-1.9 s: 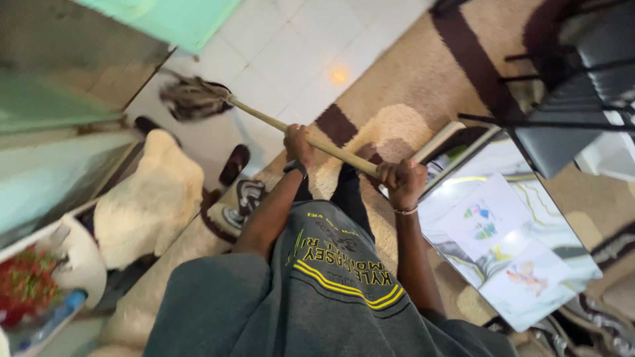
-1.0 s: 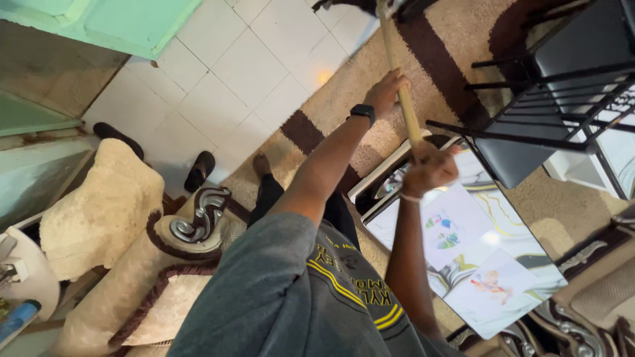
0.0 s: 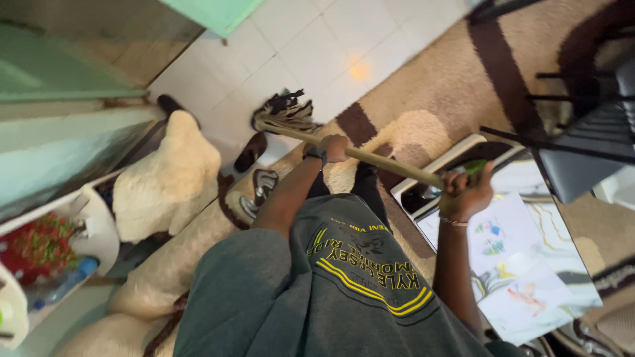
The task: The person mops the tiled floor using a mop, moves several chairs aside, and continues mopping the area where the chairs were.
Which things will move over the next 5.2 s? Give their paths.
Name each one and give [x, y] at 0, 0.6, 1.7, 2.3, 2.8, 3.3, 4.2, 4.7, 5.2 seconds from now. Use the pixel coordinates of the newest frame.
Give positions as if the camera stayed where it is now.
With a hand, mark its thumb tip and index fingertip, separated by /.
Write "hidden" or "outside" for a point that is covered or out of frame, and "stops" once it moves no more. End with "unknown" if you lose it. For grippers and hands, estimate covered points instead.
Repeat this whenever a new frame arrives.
wooden-handled string mop: [310, 139] [224, 88] [342, 118] [279, 9] outside outside hidden hidden hidden
left hand: [349, 155]/[345, 149] [284, 127]/[284, 122] [386, 159]/[367, 157] [327, 30]/[304, 41] outside outside outside outside outside
right hand: [494, 167]/[475, 189] [434, 165]/[414, 186] outside/[538, 337] [398, 264]/[460, 234] [418, 203]/[427, 192] [510, 138]/[508, 131] [596, 122]/[593, 122] outside outside

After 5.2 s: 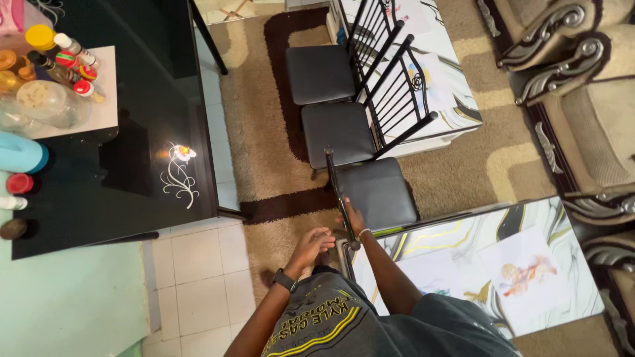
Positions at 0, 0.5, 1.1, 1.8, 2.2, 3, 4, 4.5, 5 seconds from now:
black metal chair with padded seat: [371, 193] [368, 195] [311, 220] [266, 258] [229, 269] [142, 295] [139, 288] stops
left hand: [325, 233]/[330, 231] [313, 241]/[316, 236] [256, 296]/[259, 287] [213, 319]/[215, 309] [144, 315]/[145, 324] outside [224, 320]/[227, 314] [266, 263]/[269, 255] [338, 162]/[338, 160]
right hand: [344, 194]/[336, 205] [326, 211]/[328, 206] [259, 266]/[264, 250] [215, 303]/[214, 309] [243, 298]/[239, 304] [246, 298]/[242, 308] [236, 296]/[236, 303] [287, 239]/[283, 243] [418, 112]/[435, 103]

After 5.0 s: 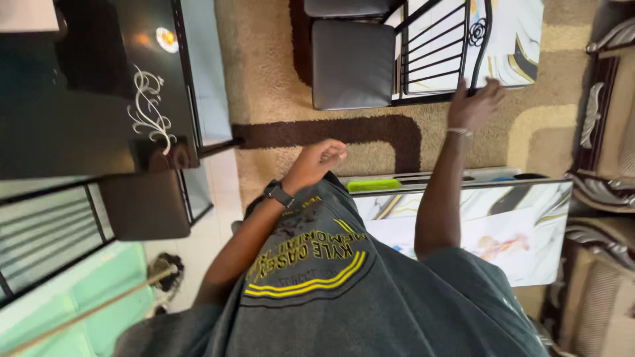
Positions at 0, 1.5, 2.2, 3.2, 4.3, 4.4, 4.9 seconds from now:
black metal chair with padded seat: [362, 64] [276, 58] [211, 58] [200, 67] stops
black metal chair with padded seat: [349, 8] [349, 8] [349, 8] [349, 8] outside outside outside
left hand: [343, 156]/[344, 148] [257, 96]/[255, 102] [212, 97]/[212, 102] outside outside outside outside
right hand: [461, 84]/[487, 77] [258, 53]/[274, 39] [202, 69]/[205, 64] outside outside outside outside

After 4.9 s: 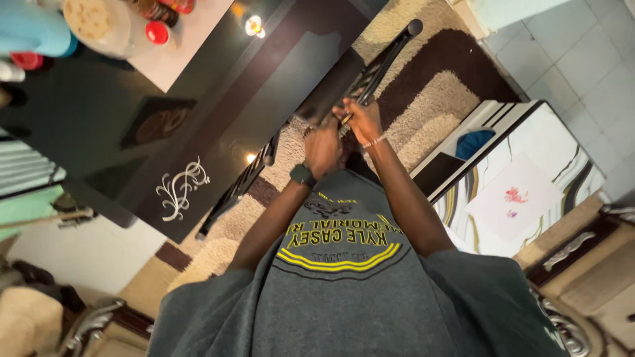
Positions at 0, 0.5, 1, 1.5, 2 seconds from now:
black metal chair with padded seat: [349, 87] [325, 75] [326, 67] [326, 67] hidden
left hand: [334, 135]/[334, 127] [303, 111]/[302, 105] [311, 146]/[286, 142] [248, 247]/[257, 239] [213, 294]/[226, 294]
right hand: [349, 102]/[356, 90] [320, 86]/[319, 84] [323, 140]/[320, 140] [281, 254]/[257, 258] [230, 295]/[220, 290]

